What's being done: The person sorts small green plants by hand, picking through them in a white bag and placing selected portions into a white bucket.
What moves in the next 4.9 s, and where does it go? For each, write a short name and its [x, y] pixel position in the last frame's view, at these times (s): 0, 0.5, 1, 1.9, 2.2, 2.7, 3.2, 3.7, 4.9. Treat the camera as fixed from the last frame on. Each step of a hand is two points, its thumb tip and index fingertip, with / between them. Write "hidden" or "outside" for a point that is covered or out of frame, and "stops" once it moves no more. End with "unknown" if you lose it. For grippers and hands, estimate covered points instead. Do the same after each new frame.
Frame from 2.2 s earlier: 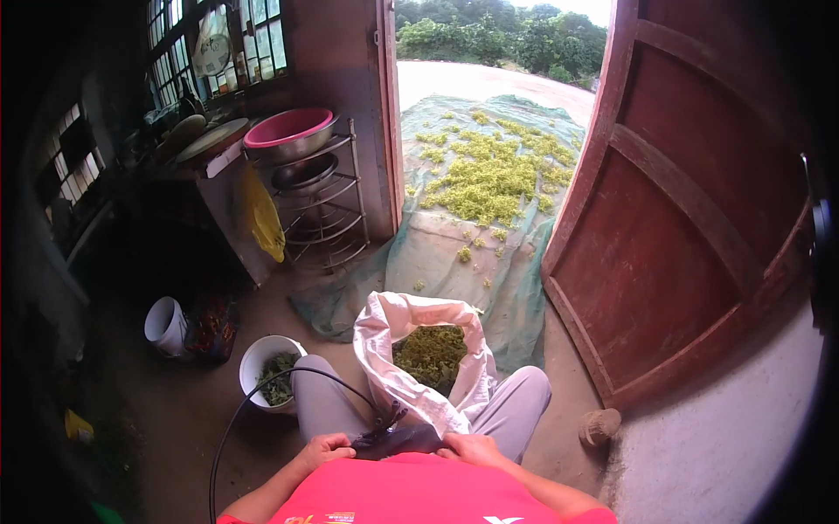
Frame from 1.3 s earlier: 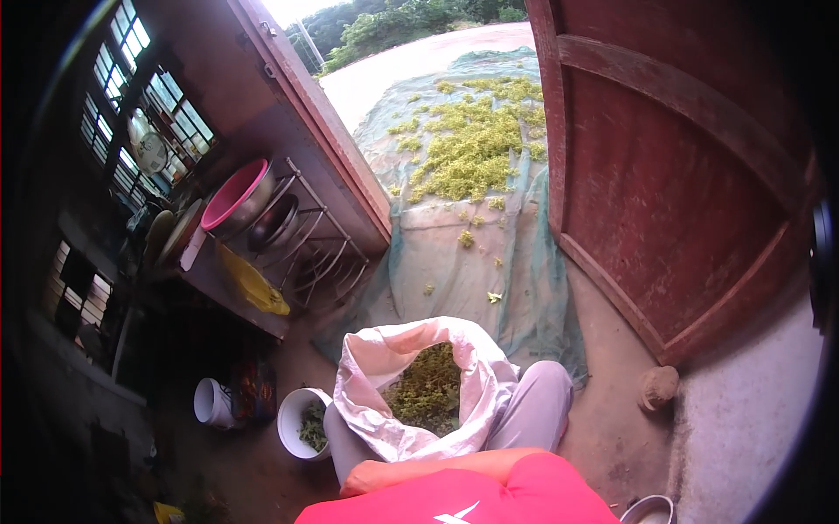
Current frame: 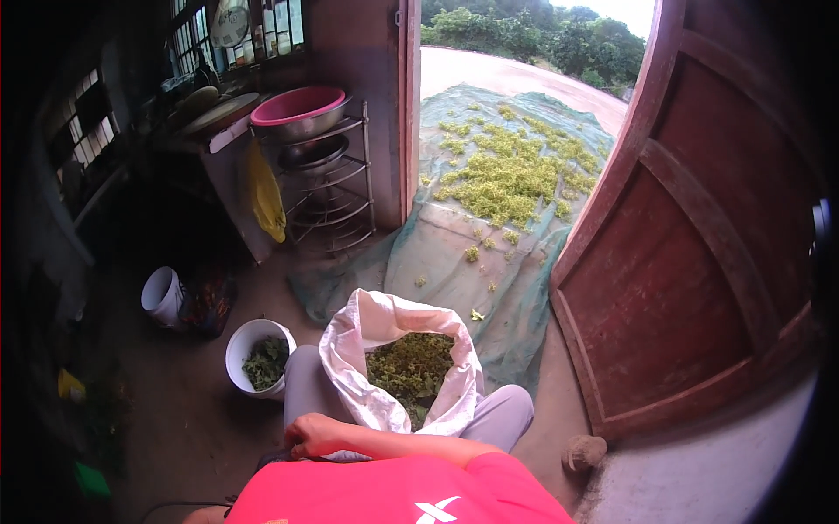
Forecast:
large bunch of green berry sprigs: hidden hidden hidden [416, 346] [431, 341] [434, 352] [421, 367] [415, 373] [414, 369]
left hand: outside [259, 406]/[265, 404] [291, 417]/[297, 417] [284, 454]/[286, 464] [282, 444]/[284, 451] [295, 382]/[297, 391] [355, 367]/[358, 358] [381, 364]/[382, 354] [353, 357]/[355, 347]
right hand: [297, 454]/[292, 446] [350, 429]/[347, 426] [402, 379]/[396, 344] [408, 356]/[417, 342] [423, 353]/[429, 345] [451, 334]/[435, 328] [442, 343]/[417, 335] [431, 349]/[412, 340] [425, 354]/[425, 343]

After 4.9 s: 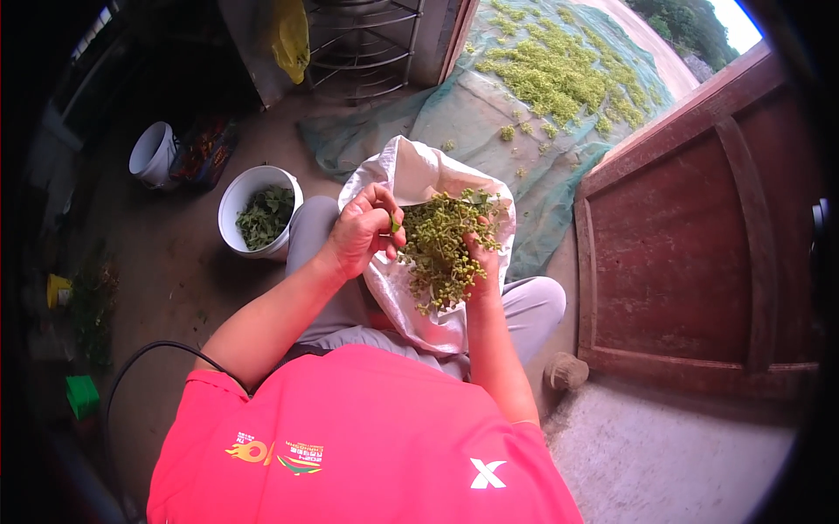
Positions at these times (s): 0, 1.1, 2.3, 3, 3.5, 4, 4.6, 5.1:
large bunch of green berry sprigs: [450, 244] [458, 234] [459, 230] [473, 235] [491, 239] [555, 114] hidden hidden
small green berry sprig: hidden hidden hidden [416, 254] [398, 226] [396, 241] [419, 250] [416, 241]
left hand: [389, 218]/[393, 207] [384, 210]/[384, 205] [432, 243]/[429, 252] [413, 257]/[418, 252] [391, 231]/[397, 222] [390, 242]/[391, 234] [413, 250]/[420, 244] [402, 236]/[405, 236]
right hand: [469, 229]/[467, 215] [478, 216]/[466, 211] [480, 219]/[464, 211] [506, 224]/[492, 214] [513, 233]/[491, 220] [587, 105]/[584, 107] [433, 219]/[428, 213] [436, 237]/[439, 241]

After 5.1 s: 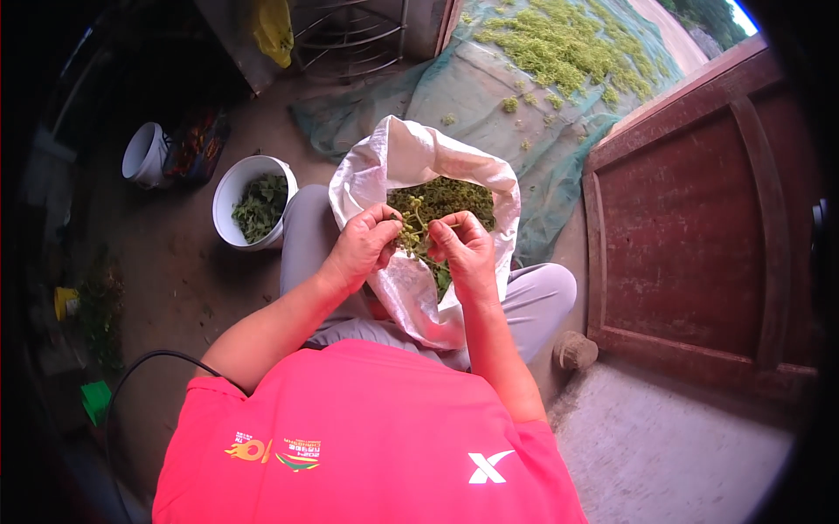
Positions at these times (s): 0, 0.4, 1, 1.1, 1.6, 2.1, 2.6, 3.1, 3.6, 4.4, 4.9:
small green berry sprig: [413, 229] [464, 187] hidden hidden hidden hidden hidden hidden hidden hidden hidden
bunch of green leaves with stems: hidden hidden hidden [436, 245] [408, 197] [397, 200] [399, 224] [391, 229] [414, 241] [363, 225] [374, 229]
left hand: [398, 224]/[401, 224] [380, 218]/[386, 214] [379, 287]/[384, 291] [385, 275]/[394, 279] [409, 227]/[415, 232] [372, 219]/[377, 222] [379, 233]/[395, 226] [381, 235]/[395, 224] [405, 244]/[418, 227] [375, 220]/[382, 219] [395, 229]/[398, 235]
right hand: [434, 224]/[437, 228] [484, 190]/[484, 193] [446, 274]/[455, 269] [451, 259]/[459, 259] [452, 249]/[445, 254] [449, 265]/[449, 254] [447, 277]/[453, 263] [463, 241]/[460, 240] [438, 242]/[431, 235] [437, 254]/[445, 233] [439, 249]/[444, 226]

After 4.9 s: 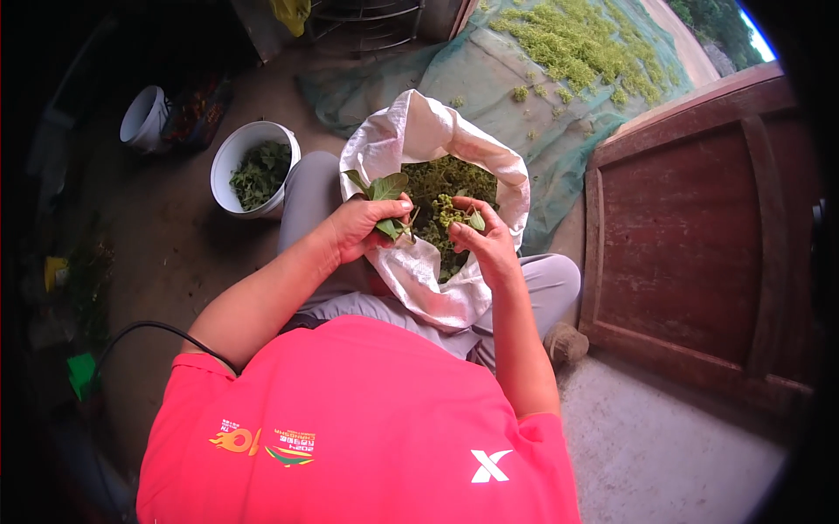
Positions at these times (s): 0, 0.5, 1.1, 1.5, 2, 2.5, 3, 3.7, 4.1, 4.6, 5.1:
bunch of green leaves with stems: [385, 202] [407, 200] [401, 200] [407, 203] [379, 195] [378, 198] [381, 201] [390, 202] [394, 196] [384, 193] [392, 202]
small green berry cluster: [456, 215] [431, 247] [444, 240] [429, 251] [461, 233] hidden hidden hidden hidden hidden hidden
left hand: [406, 203]/[409, 209] [435, 219]/[437, 212] [427, 222]/[430, 204] [431, 217]/[431, 214] [402, 185]/[410, 198] [400, 192]/[406, 203] [402, 196]/[408, 206] [416, 207]/[422, 205] [421, 210]/[423, 202] [402, 199]/[411, 192] [411, 218]/[417, 212]
right hand: [449, 227]/[454, 205] [434, 262]/[433, 232] [441, 241]/[447, 224] [429, 250]/[431, 234] [471, 223]/[459, 217] [569, 87]/[568, 79] [465, 235]/[474, 208] [456, 243]/[459, 202] [450, 250]/[449, 205] [477, 239]/[470, 204] [485, 250]/[469, 211]

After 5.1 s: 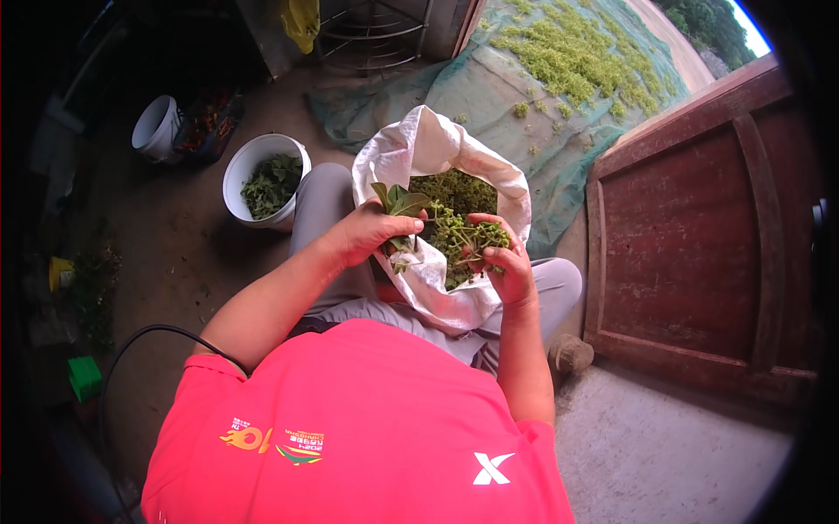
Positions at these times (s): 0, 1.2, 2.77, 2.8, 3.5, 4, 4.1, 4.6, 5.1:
bunch of green leaves with stems: [401, 208] [399, 205] [401, 204] [401, 204] [378, 195] [269, 185] [269, 185] hidden hidden
handful of green berry sprigs: [465, 237] [438, 219] [437, 225] [437, 225] [467, 210] [459, 222] [460, 220] [461, 229] [460, 206]
left hand: [419, 223]/[424, 219] [423, 224]/[427, 211] [419, 221]/[425, 219] [420, 222]/[423, 220] [397, 206]/[400, 202] [262, 182]/[239, 175] [259, 186]/[236, 180] [256, 341]/[252, 332] [409, 184]/[416, 177]
right hand: [491, 252]/[474, 218] [436, 215]/[436, 212] [437, 224]/[433, 222] [436, 225]/[433, 222] [460, 213]/[468, 211] [452, 232]/[466, 217] [455, 231]/[468, 215] [466, 230]/[470, 224] [487, 203]/[470, 191]

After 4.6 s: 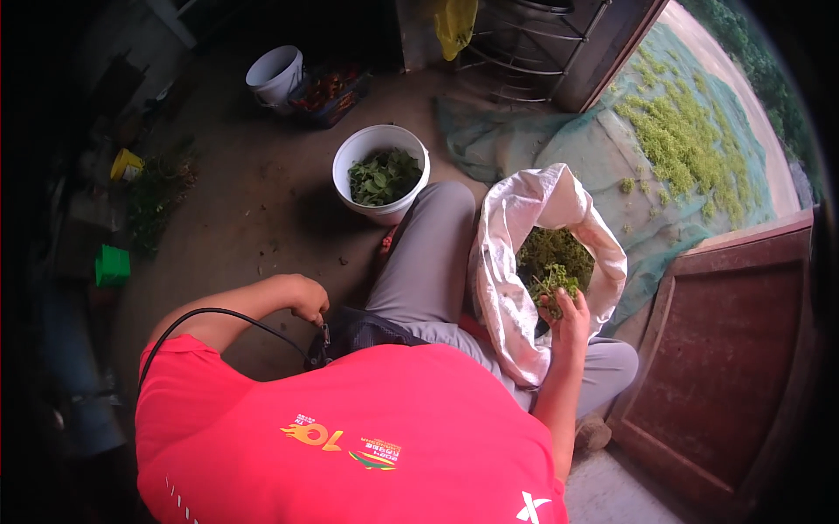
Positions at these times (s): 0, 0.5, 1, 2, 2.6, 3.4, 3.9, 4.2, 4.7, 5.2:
handful of green berry sprigs: [554, 287] [569, 270] [563, 265] [545, 272] [543, 274] [561, 290] [553, 283] stops
small green leaf sprig: hidden hidden hidden [548, 222] [527, 212] [516, 209] hidden hidden hidden hidden
left hand: [321, 318]/[318, 307] [542, 238]/[547, 232] [548, 251]/[559, 234] [535, 215]/[541, 216] [528, 196]/[532, 198] [523, 201]/[519, 209] [549, 270]/[549, 265] [550, 272]/[549, 269] [545, 270]/[542, 272] [542, 268]/[542, 263]
right hand: [560, 290]/[563, 284] [593, 276]/[581, 259] [560, 290]/[589, 258] [543, 297]/[571, 263] [549, 296]/[561, 266] [562, 288]/[561, 285] [552, 287]/[558, 279] [549, 287]/[558, 278] [554, 283]/[564, 276] [550, 282]/[556, 277]

